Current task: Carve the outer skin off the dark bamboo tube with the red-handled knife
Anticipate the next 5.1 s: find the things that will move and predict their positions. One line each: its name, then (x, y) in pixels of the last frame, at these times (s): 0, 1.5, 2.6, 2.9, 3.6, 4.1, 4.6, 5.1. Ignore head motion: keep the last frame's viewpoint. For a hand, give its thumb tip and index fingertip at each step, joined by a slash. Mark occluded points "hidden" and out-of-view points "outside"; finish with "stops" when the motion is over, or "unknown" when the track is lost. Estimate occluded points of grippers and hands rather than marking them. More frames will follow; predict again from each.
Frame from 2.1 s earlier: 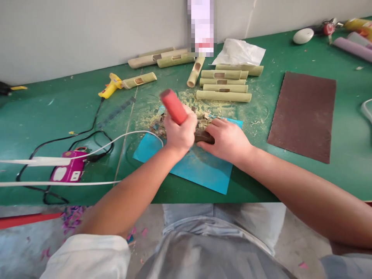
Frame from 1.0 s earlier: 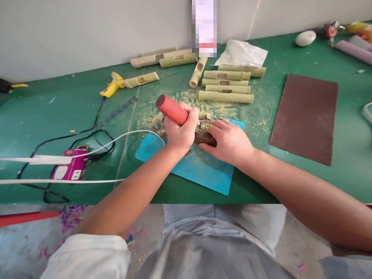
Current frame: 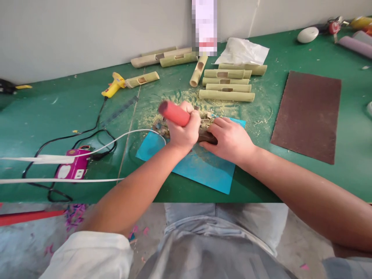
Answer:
red-handled carving knife: (180, 116) (179, 117) (179, 120) (184, 124) (177, 112) (179, 115) (183, 123) (178, 119)
left hand: (168, 115)/(159, 130) (165, 114)/(158, 129) (162, 116)/(161, 127) (164, 115)/(160, 129) (162, 105)/(157, 122) (166, 109)/(161, 124) (164, 119)/(164, 128) (165, 114)/(156, 129)

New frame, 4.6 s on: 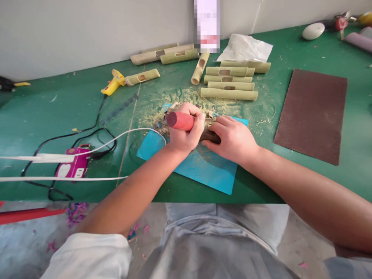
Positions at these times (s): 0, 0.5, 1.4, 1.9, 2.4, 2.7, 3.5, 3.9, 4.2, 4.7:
red-handled carving knife: (185, 122) (181, 118) (180, 117) (179, 109) (187, 109) (175, 106) (168, 137) (172, 144) (168, 145) (163, 148)
dark bamboo tube: (209, 136) (208, 136) (209, 136) (208, 134) (209, 135) (207, 134) (206, 147) (209, 145) (206, 144) (205, 145)
left hand: (166, 118)/(165, 127) (167, 113)/(157, 128) (170, 110)/(158, 127) (166, 103)/(160, 121) (170, 111)/(159, 128) (163, 98)/(156, 120) (160, 145)/(157, 136) (167, 153)/(167, 141) (167, 153)/(170, 142) (167, 151)/(170, 147)
right hand: (170, 144)/(176, 143) (170, 145)/(176, 143) (170, 144)/(177, 142) (170, 145)/(176, 141) (169, 145)/(176, 142) (170, 145)/(175, 141) (173, 160)/(176, 148) (175, 157)/(176, 147) (174, 156)/(177, 148) (173, 156)/(180, 149)

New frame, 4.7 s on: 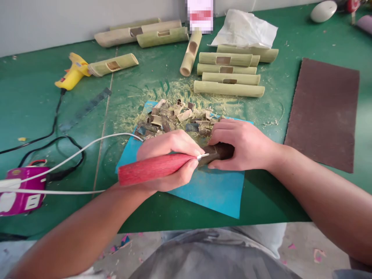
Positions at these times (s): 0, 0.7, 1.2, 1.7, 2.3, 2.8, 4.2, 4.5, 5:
red-handled carving knife: (162, 167) (155, 160) (169, 168) (170, 172) (169, 171) (168, 166) hidden (159, 170) (168, 166)
left hand: (168, 169)/(172, 167) (152, 165)/(156, 152) (164, 178)/(166, 161) (163, 173)/(171, 168) (169, 175)/(174, 167) (171, 172)/(174, 162) unknown

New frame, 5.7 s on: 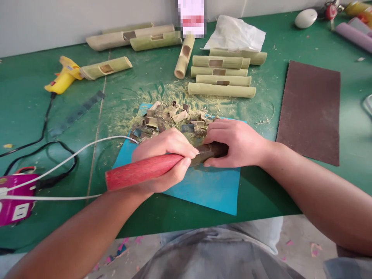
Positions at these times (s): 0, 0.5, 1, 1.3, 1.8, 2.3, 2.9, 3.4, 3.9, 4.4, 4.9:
red-handled carving knife: (151, 169) (139, 174) (162, 167) (164, 170) (168, 171) (161, 174) (142, 174) (168, 168) (160, 171) (139, 172) (167, 167)
left hand: (158, 162)/(163, 165) (150, 165)/(151, 168) (168, 174)/(165, 165) (169, 179)/(168, 166) (168, 175)/(171, 166) (163, 169)/(169, 167) (152, 164)/(155, 165) (164, 177)/(171, 164) (162, 167)/(167, 168) (151, 164)/(153, 165) (164, 173)/(166, 163)

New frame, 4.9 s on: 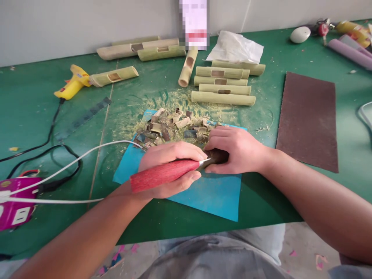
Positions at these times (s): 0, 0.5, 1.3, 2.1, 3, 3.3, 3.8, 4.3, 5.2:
red-handled carving knife: (169, 172) (172, 171) (148, 175) (169, 177) (166, 177) (170, 175) (153, 179) (153, 173) (169, 175)
left hand: (167, 179)/(169, 168) (169, 173)/(174, 171) (155, 168)/(157, 169) (167, 174)/(171, 175) (167, 184)/(170, 171) (167, 181)/(169, 170) (154, 170)/(157, 175) (155, 174)/(158, 171) (165, 175)/(170, 173)

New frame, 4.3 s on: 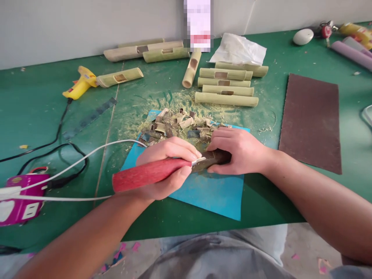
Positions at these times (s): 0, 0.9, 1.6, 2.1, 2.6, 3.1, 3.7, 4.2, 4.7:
red-handled carving knife: (157, 172) (172, 174) (173, 176) (153, 184) (176, 171) (176, 173) (156, 177) (173, 174) (176, 175)
left hand: (160, 173)/(162, 171) (169, 174)/(174, 172) (171, 177)/(174, 173) (156, 172)/(158, 177) (173, 180)/(171, 169) (172, 175)/(176, 171) (157, 169)/(159, 172) (171, 178)/(171, 169) (174, 182)/(176, 172)

